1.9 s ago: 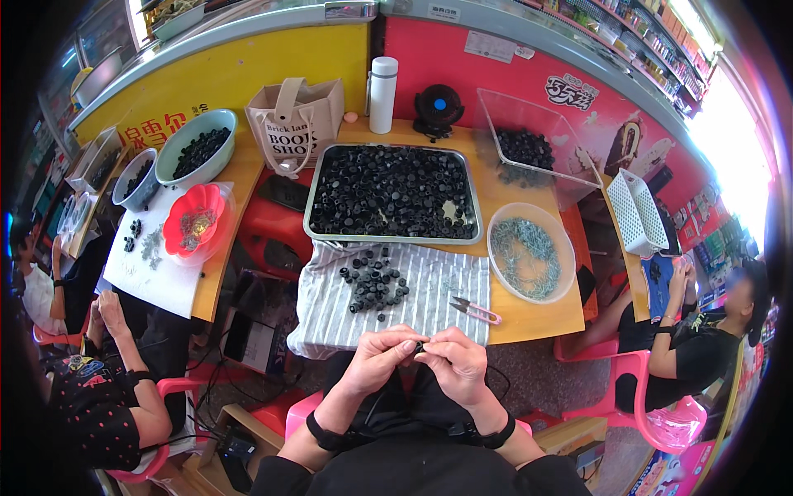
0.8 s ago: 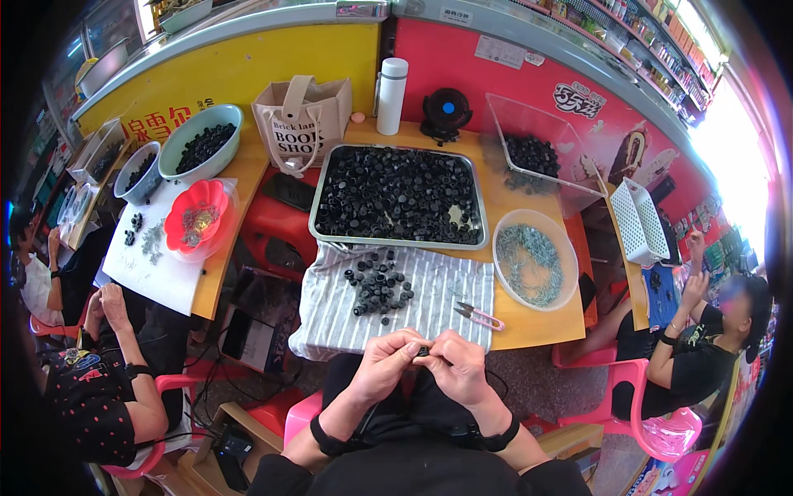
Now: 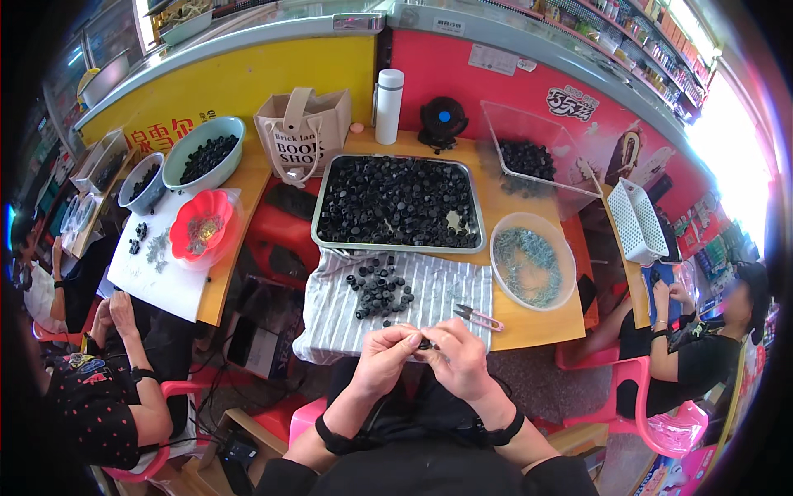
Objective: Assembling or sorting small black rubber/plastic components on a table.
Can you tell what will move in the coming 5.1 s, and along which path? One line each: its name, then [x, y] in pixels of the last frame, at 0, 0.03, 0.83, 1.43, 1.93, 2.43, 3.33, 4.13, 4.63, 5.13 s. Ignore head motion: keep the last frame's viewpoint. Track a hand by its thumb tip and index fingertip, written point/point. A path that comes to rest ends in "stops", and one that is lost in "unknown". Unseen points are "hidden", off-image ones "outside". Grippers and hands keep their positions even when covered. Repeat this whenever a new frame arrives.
small black plastic component: [425, 343] [424, 344] [450, 330] [450, 334] hidden hidden hidden hidden hidden hidden
small round black plastic piece: hidden hidden hidden hidden hidden hidden [410, 310] [418, 327] stops
left hand: [415, 338]/[425, 340] [414, 338]/[422, 340] [412, 334]/[423, 333] [420, 339]/[427, 336] [380, 329]/[387, 330] [369, 332]/[374, 334] [384, 331]/[389, 330] [387, 327]/[395, 321] stops
right hand: [423, 349]/[430, 341] [422, 349]/[429, 339] [456, 330]/[451, 326] [466, 332]/[453, 329] [516, 201]/[512, 196] [394, 333]/[399, 326] [411, 315]/[409, 307] [436, 300]/[442, 303] [442, 310]/[445, 312] [430, 336]/[433, 337]

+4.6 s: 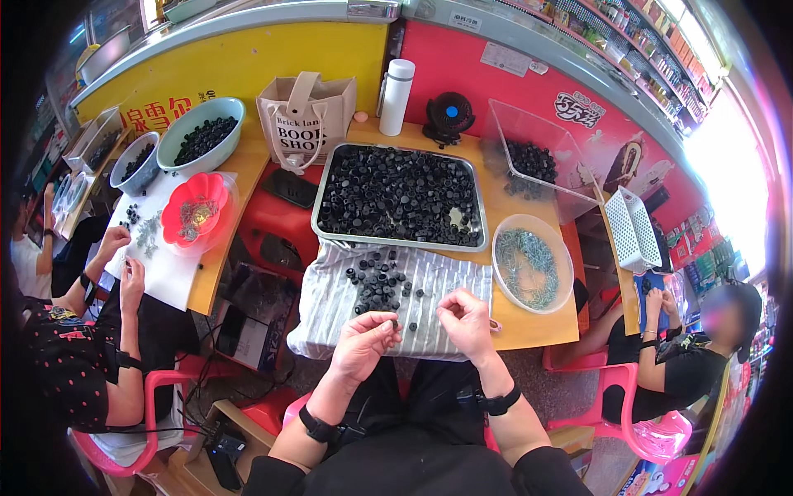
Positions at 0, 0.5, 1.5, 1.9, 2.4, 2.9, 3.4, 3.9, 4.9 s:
small black plastic insert: [395, 325] [396, 326] [400, 329] [400, 328] [399, 331] [441, 333] stops
left hand: [386, 324]/[393, 317] [386, 326]/[394, 318] [392, 328]/[399, 321] [392, 329]/[400, 320] [391, 325]/[397, 319] [432, 332]/[432, 322] [421, 333]/[428, 329] [420, 335]/[428, 331] [403, 331]/[403, 326]
right hand: [440, 309]/[444, 311] [428, 335]/[431, 336] [416, 319]/[422, 321] [415, 322]/[421, 325] [412, 332]/[417, 329] [438, 337]/[446, 333] stops

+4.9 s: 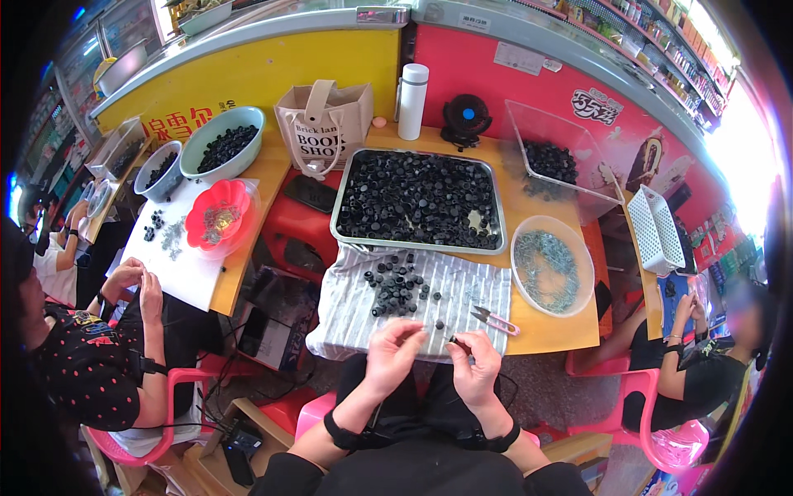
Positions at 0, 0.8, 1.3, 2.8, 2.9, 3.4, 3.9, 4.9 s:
small black plastic insert: [452, 339] [457, 328] [457, 328] [448, 344] [456, 344] [458, 345] [448, 356] hidden
small round black plastic cap: hidden hidden [372, 290] [436, 349] [438, 348] [439, 345] [436, 350] [437, 356]
left hand: [419, 333]/[420, 328] [388, 318]/[381, 307] [369, 298]/[366, 284] [436, 360]/[444, 339] [437, 360]/[443, 340] [436, 354]/[443, 335] [426, 355]/[441, 337] [430, 359]/[445, 343]
right hand: [451, 345]/[458, 339] [455, 335]/[459, 331] [454, 334]/[459, 331] [449, 350]/[451, 341] [453, 351]/[455, 342] [456, 350]/[459, 341] [444, 360]/[450, 350] [439, 363]/[447, 355]

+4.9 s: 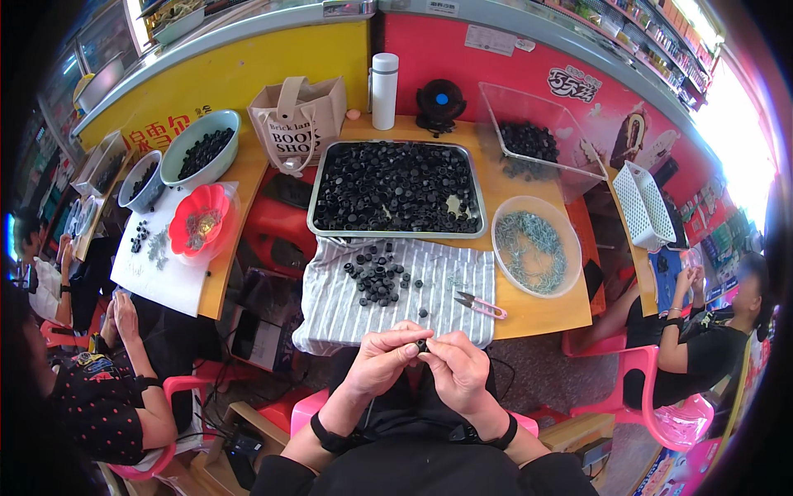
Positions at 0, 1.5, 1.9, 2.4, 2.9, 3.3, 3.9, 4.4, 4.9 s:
left hand: [415, 349]/[429, 332] [408, 344]/[428, 333] [408, 344]/[428, 334] [408, 345]/[427, 337] [409, 344]/[427, 335] [407, 344]/[424, 336] [403, 344]/[419, 335] [402, 341]/[418, 333] [399, 338]/[412, 331]
right hand: [424, 352]/[430, 344] [423, 354]/[428, 349] [423, 356]/[427, 350] [422, 355]/[429, 351] [420, 352]/[424, 353] [417, 352]/[421, 355] [413, 349]/[418, 353] stops

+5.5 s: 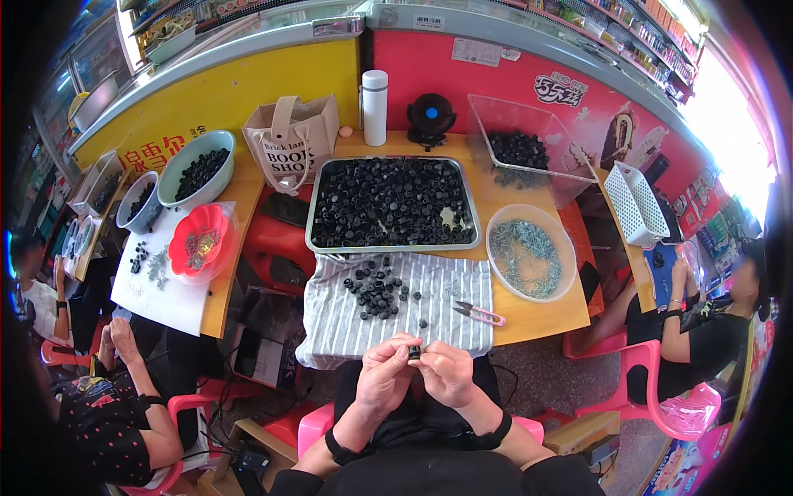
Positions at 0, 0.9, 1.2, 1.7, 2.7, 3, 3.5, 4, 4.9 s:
right hand: [413, 361]/[423, 361] [417, 362]/[430, 362] [419, 364]/[429, 364] [419, 366]/[429, 368] [420, 358]/[426, 348] [421, 356]/[426, 348] [422, 353]/[428, 347] [420, 358]/[427, 349] [417, 356]/[422, 344]

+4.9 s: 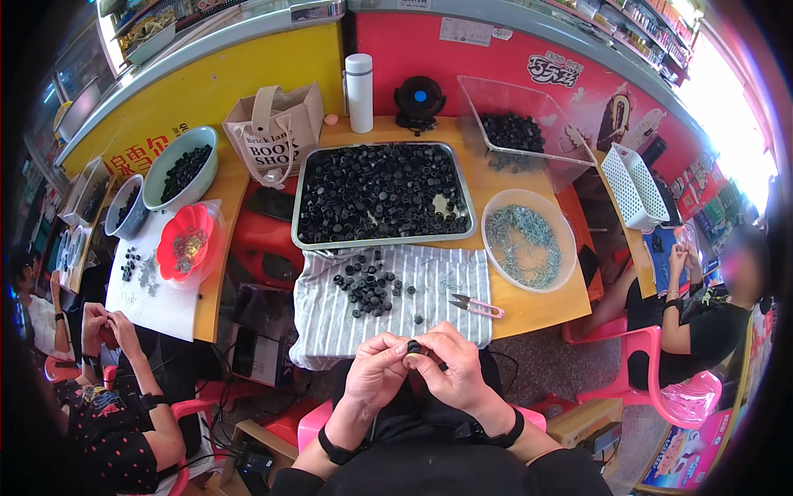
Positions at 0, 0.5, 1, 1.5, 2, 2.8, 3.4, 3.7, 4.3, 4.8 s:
small round black plastic cap: [414, 347] [412, 350] [411, 351] [411, 352] [410, 350] [416, 358] [414, 362] [414, 358] [435, 332] hidden
left hand: [396, 348]/[401, 350] [399, 351]/[404, 342] [399, 351]/[407, 342] [398, 353]/[406, 344] [398, 353]/[406, 343] [404, 360]/[409, 352] [404, 363]/[409, 357] [401, 360]/[408, 353] [381, 326]/[387, 315] [386, 325]/[391, 314]
right hand: [412, 357]/[416, 344] [408, 362]/[415, 346] [412, 360]/[418, 355] [410, 360]/[422, 352] [409, 358]/[422, 350] [407, 362]/[418, 345] [407, 363]/[420, 350] [408, 361]/[419, 348] [449, 320]/[446, 322] [426, 271]/[425, 268]

